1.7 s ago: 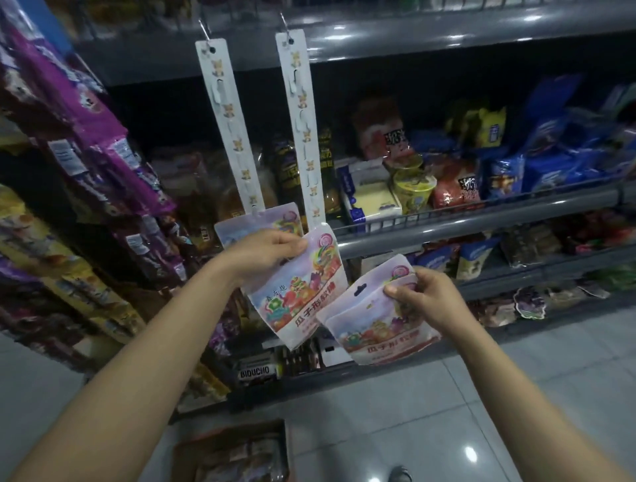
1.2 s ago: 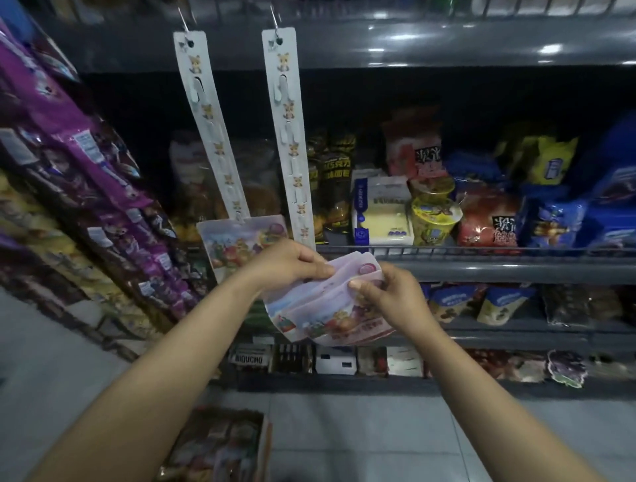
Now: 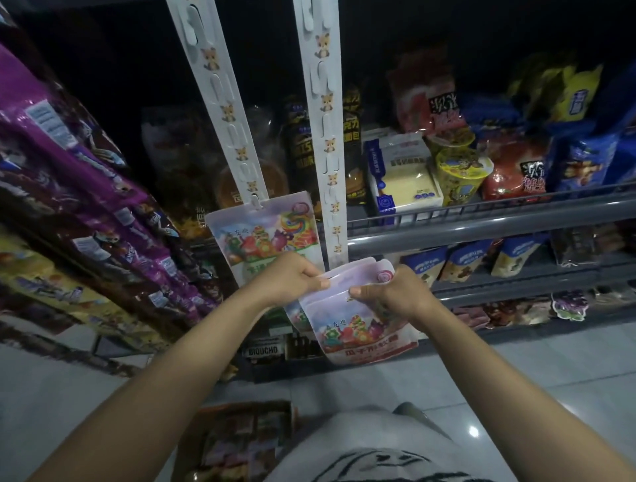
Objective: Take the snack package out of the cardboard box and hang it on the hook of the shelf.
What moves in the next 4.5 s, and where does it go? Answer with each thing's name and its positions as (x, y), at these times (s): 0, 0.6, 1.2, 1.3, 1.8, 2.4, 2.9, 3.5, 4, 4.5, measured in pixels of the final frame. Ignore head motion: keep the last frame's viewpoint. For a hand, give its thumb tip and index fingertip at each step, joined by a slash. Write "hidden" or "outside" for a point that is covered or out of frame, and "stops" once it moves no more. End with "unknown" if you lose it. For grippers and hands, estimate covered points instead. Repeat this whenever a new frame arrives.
pink gummy candy packets: (356, 316) (375, 316) (390, 289) (391, 294) (400, 336) (392, 338) (390, 334) (403, 337) (406, 341) (399, 349)
white plastic clip strip: (328, 134) (328, 134) (326, 128) (329, 135) (351, 189) (339, 206) (346, 210) (332, 221) (344, 224) (339, 237)
left hand: (329, 282)/(314, 291) (327, 249)/(318, 233) (331, 210)/(332, 211) (338, 219)/(345, 227) (366, 265)/(369, 282) (354, 269)/(359, 289) (366, 277)/(367, 293) (358, 276)/(360, 291) (365, 287)/(364, 295) (362, 294)/(363, 303)
right hand: (350, 287)/(365, 289) (373, 287)/(381, 284) (390, 265)/(395, 264) (390, 270)/(397, 269) (396, 313)/(402, 310) (394, 313)/(405, 313) (389, 308)/(401, 309) (403, 316)/(412, 315) (401, 323)/(413, 327) (398, 332)/(410, 336)

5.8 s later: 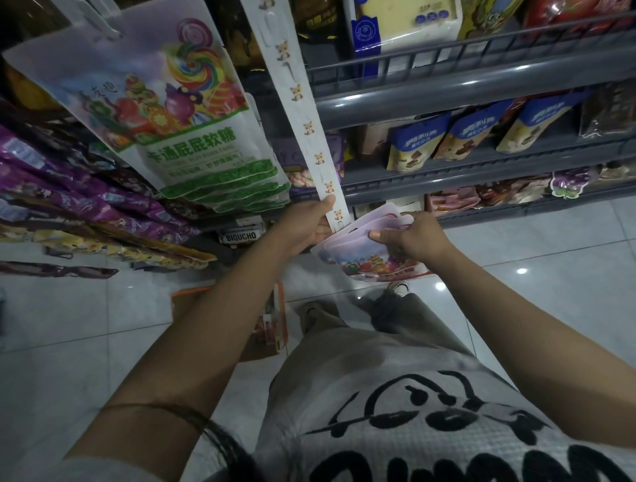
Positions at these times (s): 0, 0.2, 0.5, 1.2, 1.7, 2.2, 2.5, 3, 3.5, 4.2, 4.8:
pink gummy candy packets: (366, 248) (365, 245) (365, 244) (370, 250) (367, 246) (364, 231) (369, 233) (375, 234) (362, 231) (364, 233) (371, 232)
white plastic clip strip: (303, 117) (304, 112) (299, 112) (290, 107) (271, 113) (258, 103) (274, 99) (294, 96) (289, 97) (286, 87) (285, 88)
left hand: (334, 204)/(334, 209) (341, 216)/(337, 214) (341, 212)/(337, 212) (342, 206)/(339, 210) (327, 199)/(331, 205) (319, 190)/(324, 197) (317, 186)/(321, 192) (325, 191)/(327, 193) (325, 185)/(324, 183) (343, 191)/(343, 196) (339, 192)/(338, 199)
right hand: (370, 230)/(387, 232) (368, 223)/(386, 221) (366, 220)/(384, 222) (373, 222)/(384, 218) (371, 225)/(383, 214) (381, 211)/(386, 212) (389, 208)/(402, 214) (384, 207)/(394, 208) (383, 207)/(391, 206) (366, 199)/(360, 195) (378, 205)/(369, 183)

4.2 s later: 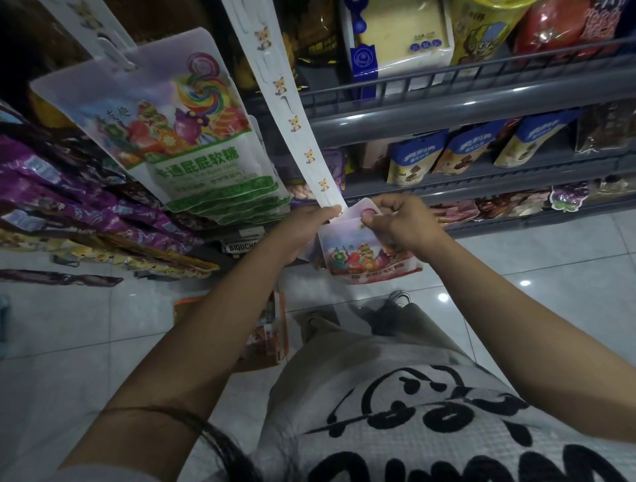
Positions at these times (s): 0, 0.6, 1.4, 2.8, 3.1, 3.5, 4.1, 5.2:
pink gummy candy packets: (362, 246) (369, 245) (375, 256) (348, 235) (344, 232) (342, 230) (336, 222) (284, 208)
white plastic clip strip: (288, 107) (287, 108) (286, 113) (308, 92) (302, 92) (300, 92) (303, 96) (284, 110)
left hand: (342, 205)/(342, 210) (338, 206)/(337, 212) (331, 218)/(331, 216) (339, 188)/(335, 204) (335, 188)/(331, 196) (332, 189)/(330, 201) (313, 203)/(318, 200) (256, 295)/(253, 271)
right hand: (364, 213)/(358, 209) (375, 219)/(367, 198) (382, 231)/(372, 213) (347, 207)/(350, 204) (343, 204)/(351, 198) (346, 207)/(356, 201) (343, 202)/(349, 204) (297, 278)/(293, 271)

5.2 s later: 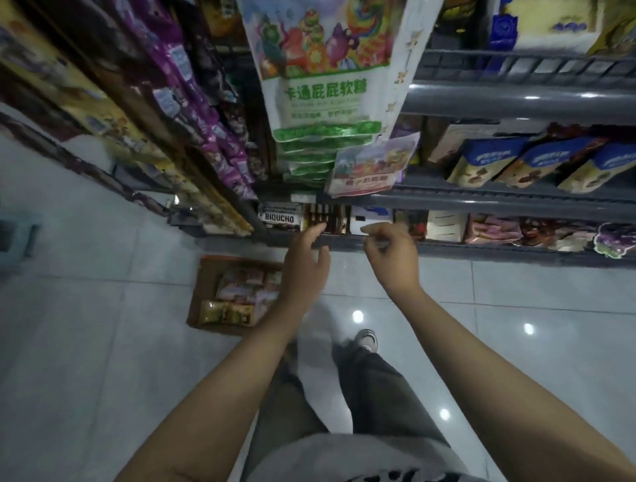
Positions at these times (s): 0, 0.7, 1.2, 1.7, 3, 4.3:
pink gummy candy packets: hidden (255, 304) (264, 308) (264, 310) (210, 294) (202, 359)
left hand: (323, 244)/(323, 222) (250, 298)/(255, 295) (253, 309)/(260, 306) (261, 305)/(263, 308) (196, 295)/(191, 302) (76, 269)/(172, 233)
right hand: (366, 237)/(362, 231) (265, 294)/(266, 291) (272, 306)/(273, 302) (268, 304)/(270, 296) (234, 287)/(235, 291) (301, 285)/(302, 312)

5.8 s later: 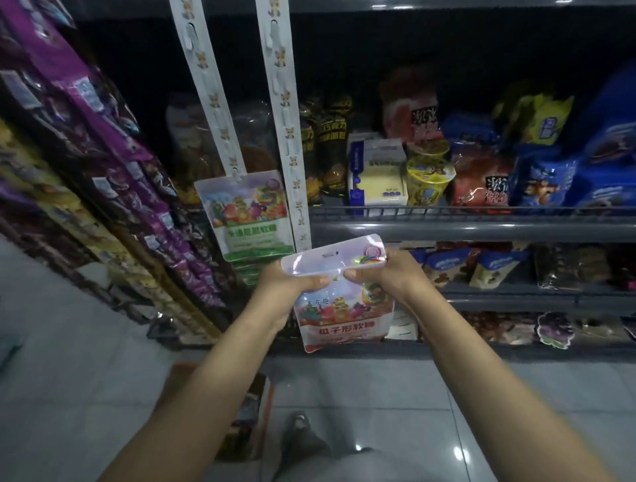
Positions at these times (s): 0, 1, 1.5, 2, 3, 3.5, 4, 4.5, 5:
pink gummy candy packets: (340, 295) (340, 270) (352, 273) (354, 295) (347, 280) (345, 283) (345, 285) (348, 284) (353, 277)
white plastic clip strip: (288, 124) (288, 124) (299, 147) (314, 173) (318, 174) (317, 175) (316, 175) (308, 172) (309, 165)
left hand: (329, 282)/(321, 262) (289, 220)/(283, 211) (307, 224)/(313, 234) (327, 236)/(330, 254) (332, 245)/(333, 255) (332, 250)/(331, 262) (333, 266)/(331, 263) (323, 261)/(320, 256) (327, 262)/(324, 265)
right hand: (343, 272)/(351, 268) (345, 263)/(351, 263) (355, 264)/(359, 261) (355, 291)/(360, 285) (351, 271)/(357, 269) (349, 276)/(354, 276) (348, 276)/(352, 277) (356, 269)/(367, 274) (360, 264)/(366, 267)

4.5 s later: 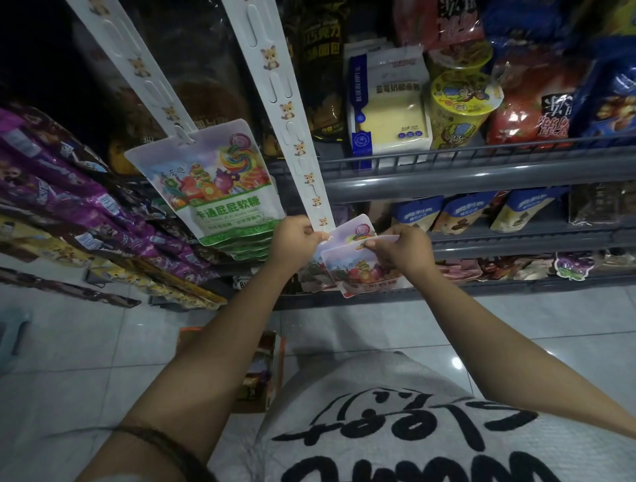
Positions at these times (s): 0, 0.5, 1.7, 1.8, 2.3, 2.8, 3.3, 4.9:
pink gummy candy packets: (358, 260) (364, 255) (330, 249) (330, 251) (327, 247) (317, 229) (282, 243) hidden
white plastic clip strip: (290, 117) (290, 108) (278, 89) (278, 90) (278, 86) (264, 89) (264, 89) hidden
left hand: (323, 233)/(319, 226) (328, 237)/(325, 239) (309, 190)/(318, 214) (307, 189)/(317, 217) (305, 224)/(308, 207) (283, 214)/(279, 191) (217, 309)/(222, 289) (232, 369)/(231, 370)
right hand: (366, 240)/(379, 245) (372, 238)/(379, 239) (327, 219)/(337, 223) (327, 223)/(339, 226) (323, 221)/(331, 223) (333, 202)/(330, 187) (264, 267)/(264, 259) (244, 365)/(249, 358)

